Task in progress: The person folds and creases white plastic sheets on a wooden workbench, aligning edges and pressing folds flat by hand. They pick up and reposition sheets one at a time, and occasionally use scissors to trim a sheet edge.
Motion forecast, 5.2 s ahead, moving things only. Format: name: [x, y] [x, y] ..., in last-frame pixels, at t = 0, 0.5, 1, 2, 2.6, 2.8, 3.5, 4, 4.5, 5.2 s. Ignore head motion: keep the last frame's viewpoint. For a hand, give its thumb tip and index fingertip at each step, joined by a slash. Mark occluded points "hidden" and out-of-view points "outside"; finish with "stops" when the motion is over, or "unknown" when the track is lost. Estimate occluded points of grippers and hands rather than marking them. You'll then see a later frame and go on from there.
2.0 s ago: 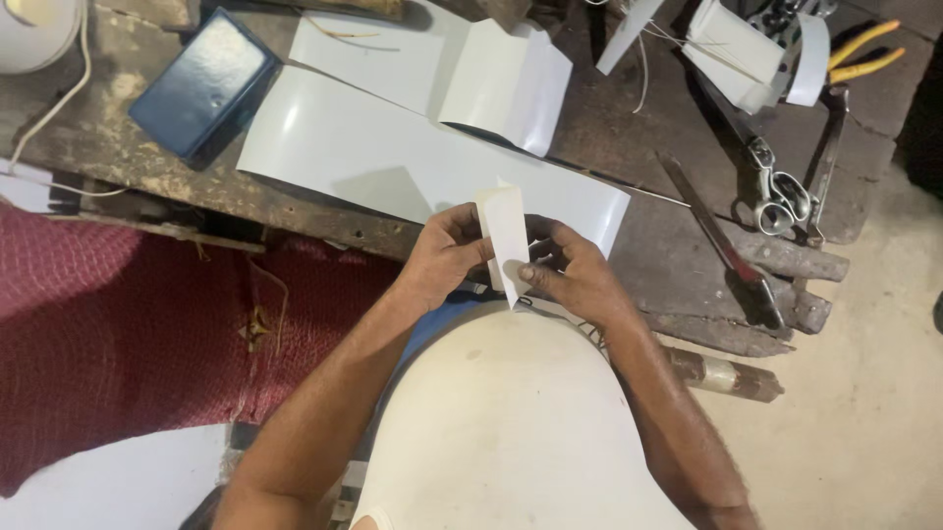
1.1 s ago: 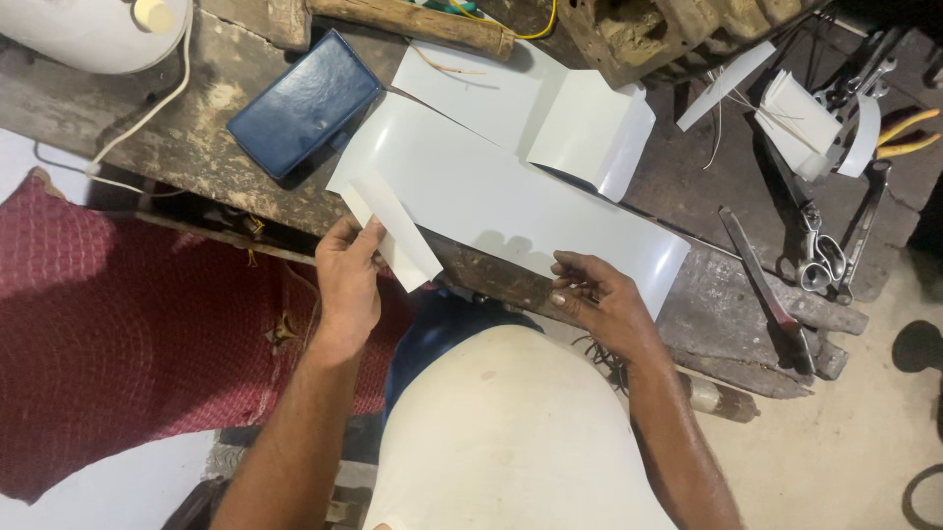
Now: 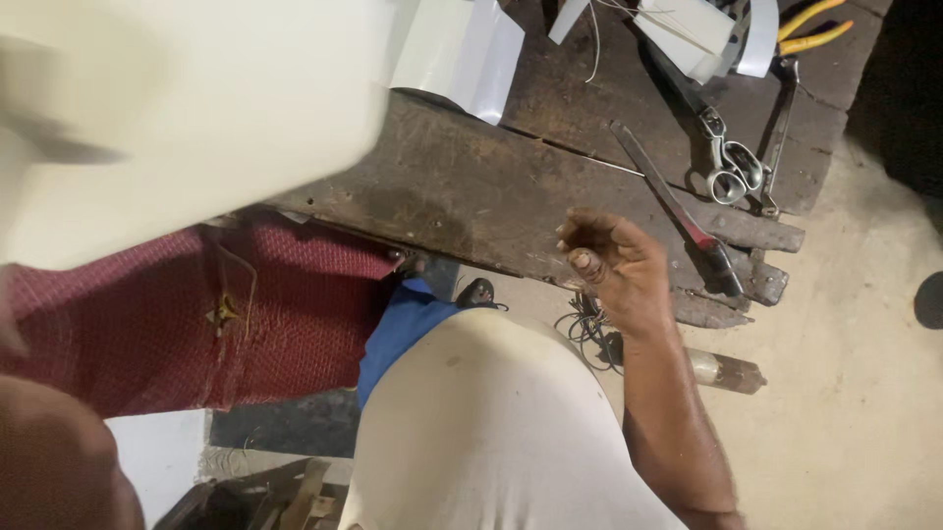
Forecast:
small folded translucent plastic piece: [437, 218] [517, 240] [353, 172] [488, 210] [516, 192] [498, 186] [454, 179] [450, 186] [419, 183] [318, 77]
long white plastic sheet: [192, 118] [515, 270] [503, 213] [463, 174] [466, 176] [485, 186] [497, 189] [501, 192] [470, 181] [451, 186]
left hand: [235, 153]/[229, 118] [531, 241]/[541, 228] [385, 174]/[399, 135] [489, 195]/[475, 197] [520, 209]/[512, 164] [492, 196]/[492, 150] [442, 191]/[435, 145] [441, 197]/[444, 163] [400, 191]/[410, 179] [314, 113]/[310, 88]
right hand: [569, 253]/[571, 214] [580, 255]/[576, 206] [610, 231]/[626, 213] [621, 233]/[632, 221] [616, 237]/[629, 225] [634, 238]/[648, 224] [639, 247]/[660, 219] [662, 253]/[681, 225] [641, 242]/[658, 230] [612, 245]/[626, 235]

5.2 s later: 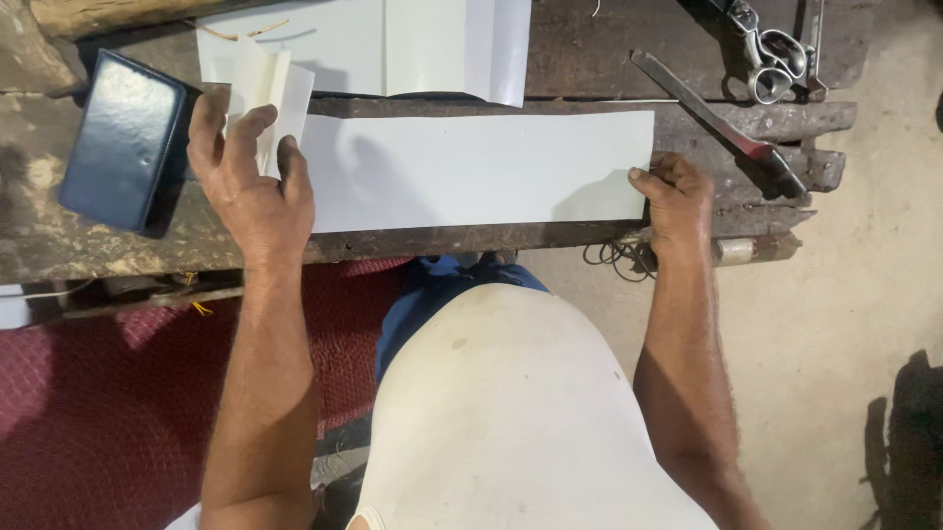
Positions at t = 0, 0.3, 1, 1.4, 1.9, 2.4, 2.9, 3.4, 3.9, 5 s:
small folded translucent plastic piece: [274, 103] [274, 134] stops
long white plastic sheet: [449, 169] [435, 178] [428, 171] [425, 172] [437, 179] [446, 180] [450, 181] [454, 178] [463, 176] [451, 171]
left hand: [285, 145]/[273, 120] [386, 161]/[381, 133] [476, 88]/[483, 70] [541, 178]/[545, 147] [562, 203]/[575, 187] [610, 203]/[615, 137] [622, 198]/[644, 128] [617, 195]/[652, 149] [631, 192]/[661, 150] [625, 184]/[644, 150]
right hand: [632, 176]/[644, 161] [624, 181]/[634, 166] [610, 172]/[620, 172] [610, 168]/[617, 167] [619, 169]/[617, 148] [604, 171]/[621, 147] [627, 191]/[628, 158] [627, 200]/[624, 161] [630, 198]/[626, 169] [633, 204]/[630, 175]

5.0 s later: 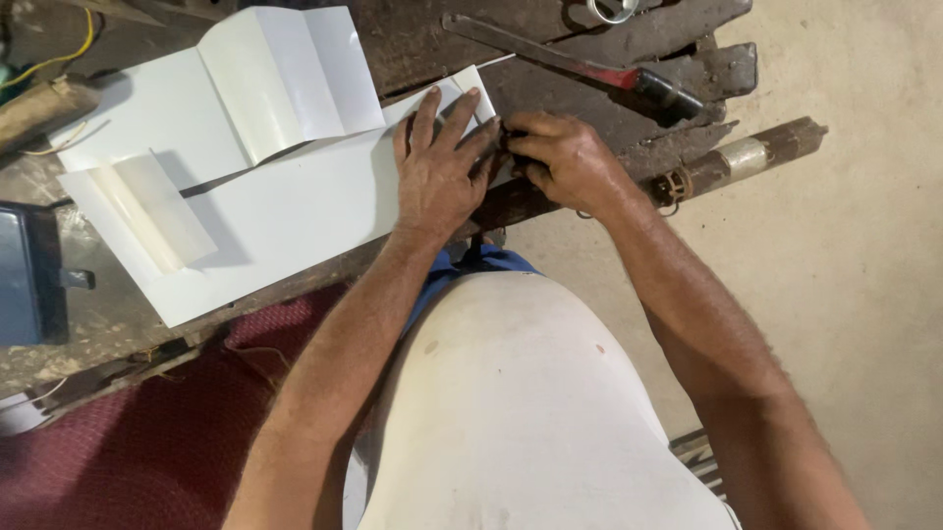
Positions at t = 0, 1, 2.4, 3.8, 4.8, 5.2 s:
knife with red and black handle: [578, 66] [578, 66] [578, 66] hidden [635, 123] [606, 97]
left hand: [500, 152]/[502, 111] [509, 160]/[479, 107] [473, 149]/[481, 102] [520, 165]/[486, 95] [482, 135]/[491, 107] [485, 144]/[484, 116]
right hand: [520, 170]/[501, 141] [538, 145]/[483, 89] [543, 207]/[531, 186] unknown

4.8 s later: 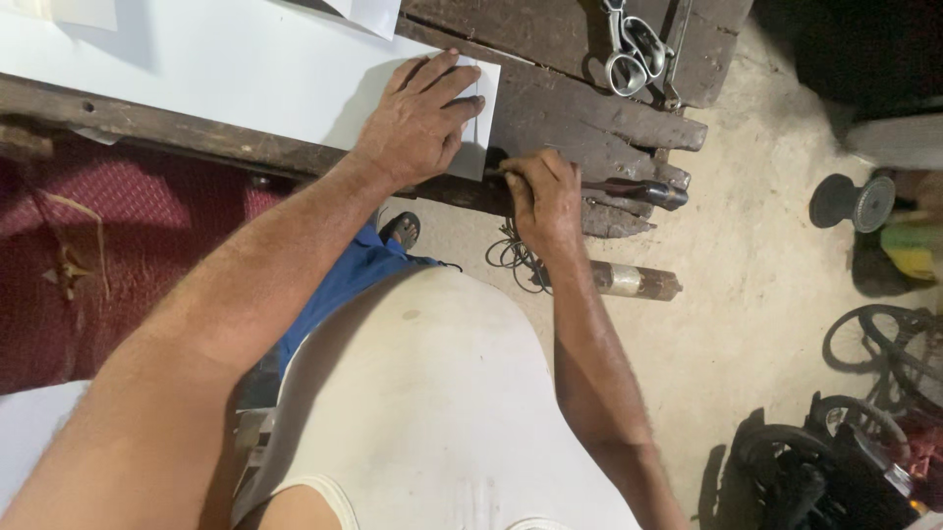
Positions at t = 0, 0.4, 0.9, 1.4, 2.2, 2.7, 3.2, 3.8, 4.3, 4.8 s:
long white plastic sheet: [243, 71] [245, 63] [244, 67] [269, 78] [268, 83] [269, 83] [269, 82] [265, 79] [265, 76] [273, 70]
knife with red and black handle: [589, 187] [583, 150] [604, 133] [611, 141] [472, 259] [470, 263] [474, 239] [489, 170] [559, 96] [573, 113]
left hand: [464, 121]/[485, 102] [462, 130]/[474, 107] [470, 118]/[502, 84] [467, 117]/[494, 101] [474, 148]/[464, 86] [468, 163]/[474, 116] [466, 174]/[471, 129] [473, 173]/[477, 128] [489, 166]/[499, 90] [438, 88]/[483, 10]
right hand: [504, 176]/[500, 167] [503, 90]/[504, 77] [517, 84]/[545, 17] [619, 158]/[630, 128] [477, 315]/[493, 309] [476, 324]/[488, 318] [478, 285]/[488, 282] [492, 220]/[504, 214] [548, 128]/[592, 110] [484, 145]/[534, 106]

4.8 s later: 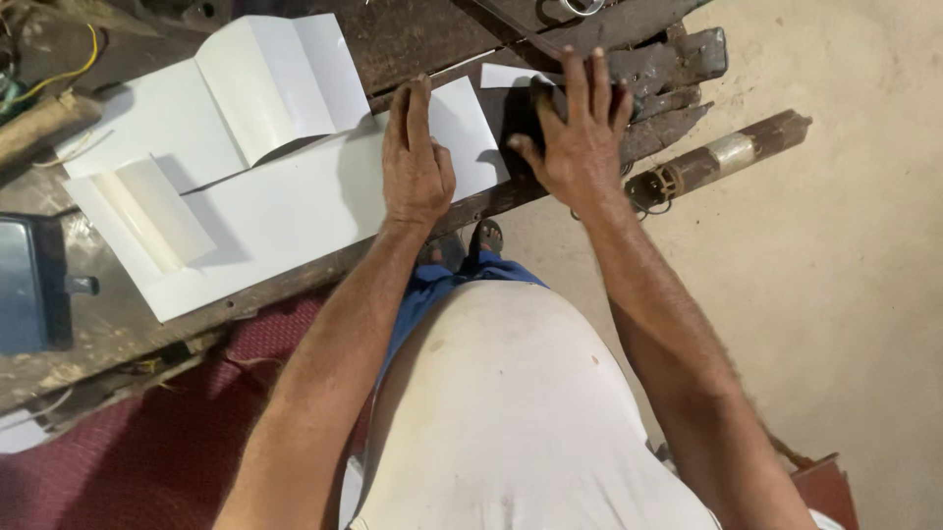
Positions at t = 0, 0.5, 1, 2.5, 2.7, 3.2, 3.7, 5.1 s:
long white plastic sheet: [309, 199] [288, 210] [290, 207] [321, 207] [316, 208] [318, 212] [324, 209] [311, 211]
large metal scissors: outside outside outside [624, 47] [647, 137] [578, 294] [581, 284] [556, 242]
left hand: [429, 121]/[422, 38] [400, 135]/[374, 66] [481, 209]/[438, 145] [500, 205]/[466, 154] [497, 201]/[467, 150] [504, 189]/[462, 138] [501, 182]/[471, 141] [510, 177]/[477, 138]
right hand: [496, 137]/[518, 74] [541, 184]/[548, 168] [559, 187]/[560, 177] [638, 38]/[631, 27] [661, 160]/[646, 166] [608, 339]/[587, 320] [597, 319]/[582, 306] [572, 270]/[569, 281]

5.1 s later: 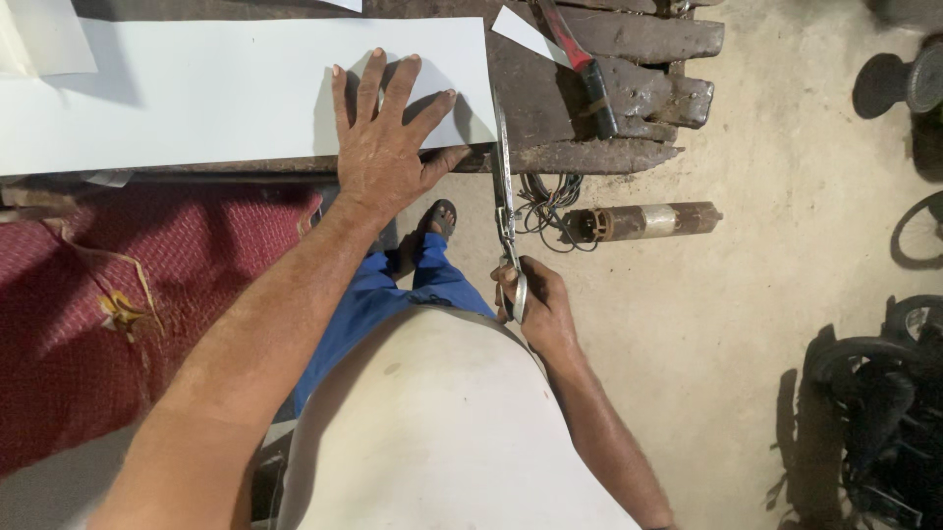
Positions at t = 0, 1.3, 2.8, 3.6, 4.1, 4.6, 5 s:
long white plastic sheet: [236, 93] [236, 96] [235, 97] [237, 98] [236, 97] [245, 98] [277, 105]
large metal scissors: [507, 228] [507, 207] [510, 195] [501, 181] [519, 181] [557, 154] [561, 76]
left hand: [477, 151]/[458, 95] [481, 146]/[456, 92] [439, 133]/[446, 129] [441, 129]/[446, 122] [439, 136]/[443, 125] [445, 154]/[444, 131] [414, 192]/[424, 157]
right hand: [504, 268]/[496, 279] [506, 247]/[497, 260] [512, 223]/[498, 245] [502, 218]/[489, 239] [518, 216]/[506, 234] [547, 195]/[575, 191] [572, 127]/[586, 101]

